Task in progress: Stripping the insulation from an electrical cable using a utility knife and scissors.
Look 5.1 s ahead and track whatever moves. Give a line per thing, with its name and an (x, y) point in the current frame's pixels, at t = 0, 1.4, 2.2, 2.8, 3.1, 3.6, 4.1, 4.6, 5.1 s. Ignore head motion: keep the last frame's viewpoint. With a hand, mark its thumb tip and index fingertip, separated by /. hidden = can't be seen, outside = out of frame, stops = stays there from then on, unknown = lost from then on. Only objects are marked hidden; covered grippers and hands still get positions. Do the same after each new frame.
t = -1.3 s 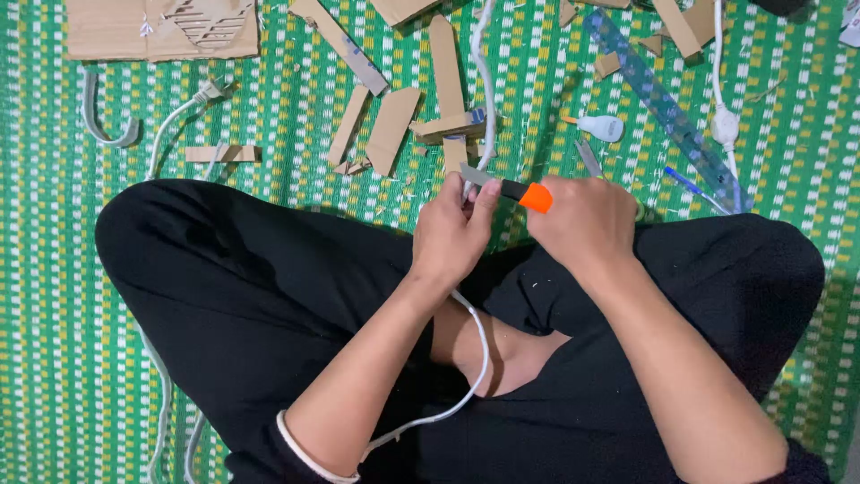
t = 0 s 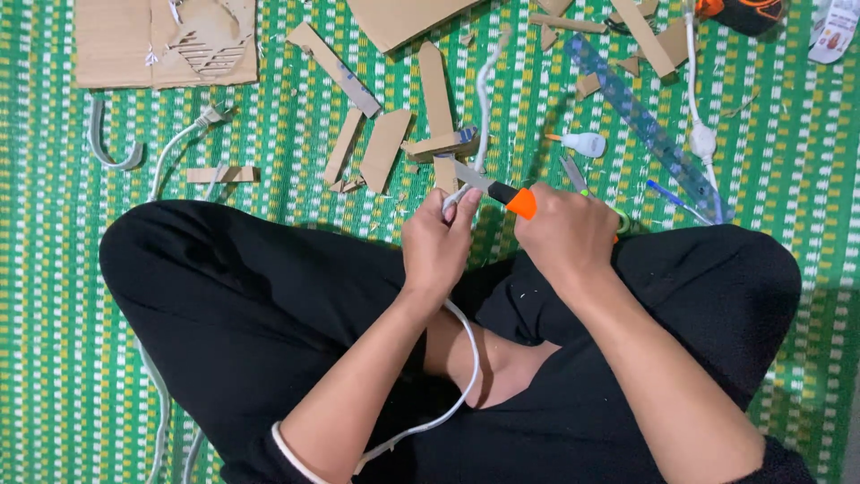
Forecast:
right hand: (541, 214)/(547, 219) (524, 216)/(539, 224) (527, 215)/(543, 219) (520, 216)/(537, 223) (521, 216)/(541, 224) (529, 214)/(546, 223) (518, 216)/(537, 224) (529, 212)/(544, 218) (529, 206)/(542, 206)

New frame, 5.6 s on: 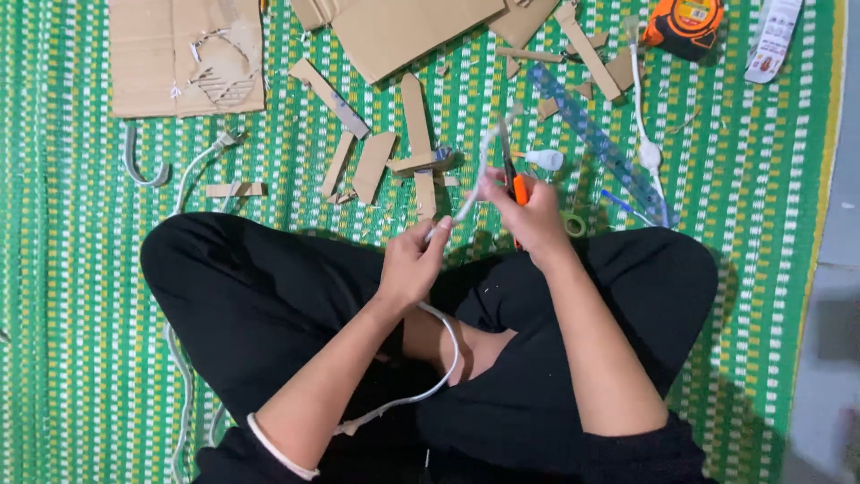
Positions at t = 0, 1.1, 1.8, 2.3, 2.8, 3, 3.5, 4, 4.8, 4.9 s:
orange and black utility knife: (519, 187) (495, 192) (479, 189) (486, 220) (482, 223) (483, 223) (479, 223) (479, 222) (485, 216) (487, 215)
long white electrical cable: (456, 352) (468, 389) (474, 387) (471, 386) (476, 389) (473, 386) (473, 389) (476, 389) (467, 393) (464, 391)
left hand: (448, 224)/(440, 254) (435, 215)/(448, 227) (433, 222)/(437, 235) (441, 221)/(434, 238) (448, 226)/(436, 244) (448, 225)/(437, 243) (450, 222)/(435, 242) (452, 221)/(437, 245) (454, 224)/(438, 240) (456, 221)/(436, 235)
right hand: (482, 181)/(487, 192) (460, 185)/(457, 204) (442, 188)/(454, 202) (492, 227)/(506, 235) (490, 232)/(502, 235) (491, 233)/(501, 233) (497, 229)/(506, 232) (498, 231)/(502, 228) (496, 226)/(507, 228) (495, 225)/(505, 228)

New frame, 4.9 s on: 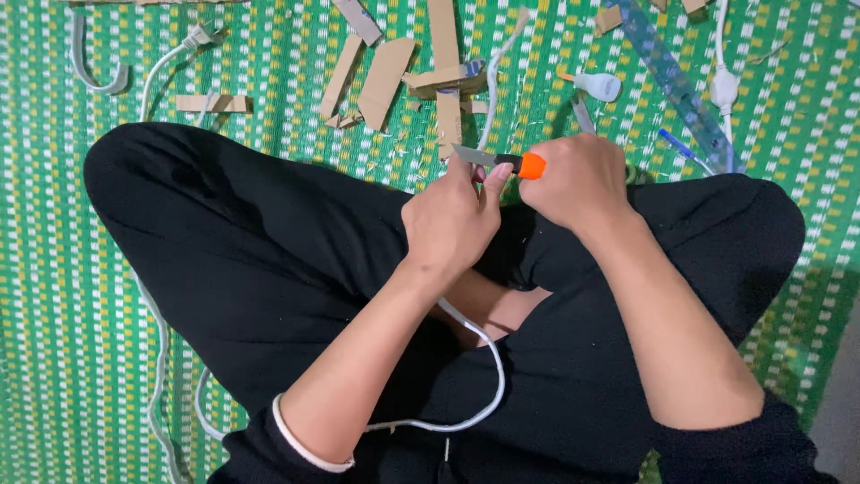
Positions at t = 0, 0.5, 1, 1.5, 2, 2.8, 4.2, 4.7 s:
long white electrical cable: (500, 371) (490, 359) (480, 356) (486, 357) (484, 359) (492, 362) (482, 361) (482, 354)
left hand: (502, 170)/(473, 186) (505, 157)/(476, 178) (506, 161)/(474, 168) (508, 165)/(476, 183) (500, 165)/(469, 178) (507, 157)/(476, 180) (507, 165)/(470, 176) (512, 161)/(472, 174)

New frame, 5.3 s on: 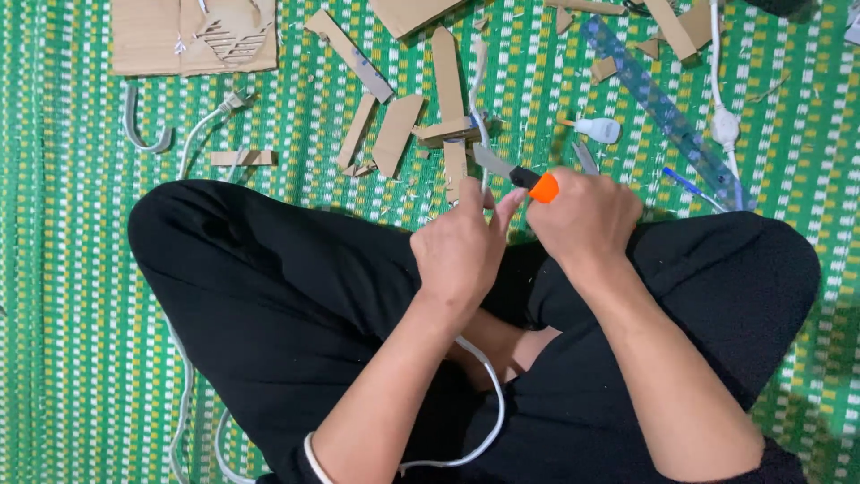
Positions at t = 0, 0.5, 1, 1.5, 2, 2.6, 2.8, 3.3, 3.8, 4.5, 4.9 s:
orange and black utility knife: (544, 188) (543, 195) (540, 197) (537, 198) (532, 195) (554, 186) (541, 194) (591, 146) (613, 151) (586, 146) (555, 180)
long white electrical cable: (499, 390) (499, 392) (489, 392) (492, 390) (495, 393) (494, 390) (495, 390) (496, 404) (495, 389) (467, 376) (467, 378)
left hand: (521, 197)/(483, 209) (510, 193)/(481, 208) (496, 188)/(481, 204) (483, 183)/(476, 201) (486, 181)/(479, 206) (468, 181)/(468, 186) (484, 181)/(478, 198) (486, 213)/(496, 221) (488, 206)/(490, 198) (526, 212)/(533, 218) (502, 193)/(510, 202)
right hand: (551, 197)/(567, 210) (547, 203)/(567, 213) (547, 214)/(566, 219) (543, 210)/(556, 218) (538, 207)/(548, 212) (549, 196)/(559, 205) (539, 205)/(551, 214) (587, 152)/(586, 161) (575, 137)/(567, 151) (549, 148)/(531, 147) (539, 177)/(563, 199)

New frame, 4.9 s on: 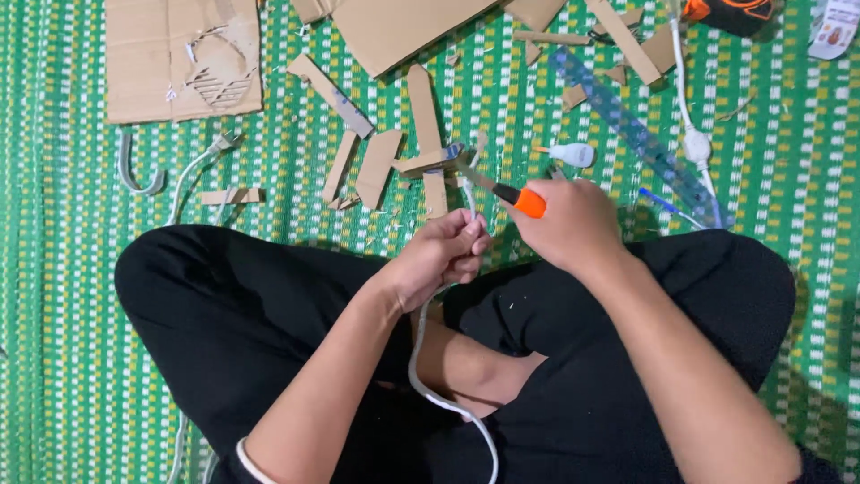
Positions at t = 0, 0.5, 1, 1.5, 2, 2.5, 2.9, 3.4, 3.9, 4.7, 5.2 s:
long white electrical cable: (447, 405) (453, 405) (457, 409) (460, 410) (465, 414) (470, 415) (472, 415) (469, 418) stops
left hand: (475, 219)/(485, 227) (469, 209)/(484, 232) (468, 214)/(473, 202) (472, 202)/(481, 210) (483, 197)/(472, 214) (485, 199)/(475, 220) (486, 202)/(472, 223) (486, 200)/(467, 225) (459, 196)/(478, 209) (496, 192)/(477, 217) (486, 192)/(471, 226)
right hand: (514, 201)/(538, 222) (531, 220)/(548, 227) (530, 218)/(549, 228) (534, 218)/(550, 225) (518, 202)/(548, 223) (530, 214)/(545, 224) (529, 221)/(542, 223) (533, 215)/(542, 217) stops

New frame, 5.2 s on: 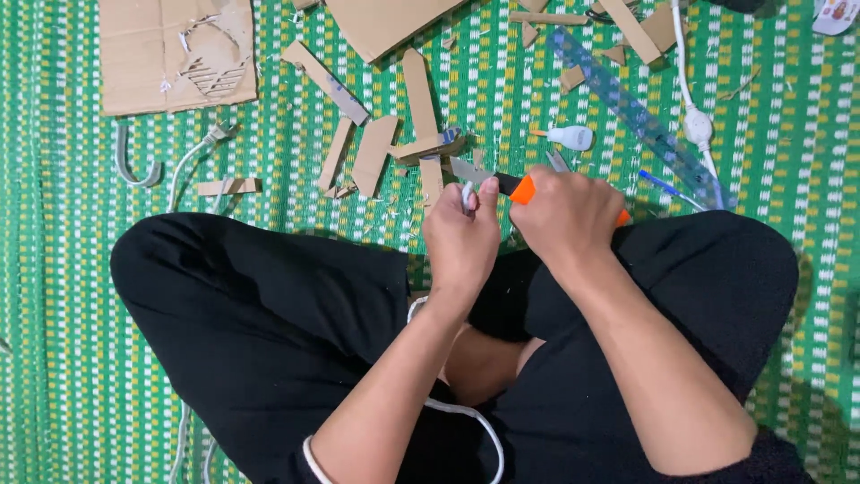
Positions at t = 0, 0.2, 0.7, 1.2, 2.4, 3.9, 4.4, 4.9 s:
orange and black utility knife: (524, 190) (525, 191) (521, 192) (522, 189) (593, 154) (656, 146) (777, 101) (859, 135)
long white electrical cable: (470, 411) (473, 413) (474, 415) (473, 413) (408, 325) (481, 317) (539, 277) (520, 236)
left hand: (487, 182)/(473, 217) (489, 183)/(472, 216) (492, 184)/(470, 217) (490, 181)/(473, 221) (509, 180)/(498, 186) (485, 298)/(499, 291) (490, 367)/(493, 382) (464, 331)/(471, 309)
right hand: (532, 199)/(544, 199) (536, 200)/(546, 206) (532, 203)/(541, 207) (534, 201)/(547, 201) (553, 133)/(550, 159) (680, 91)/(647, 98) (806, 47)/(806, 62) (859, 87)/outside

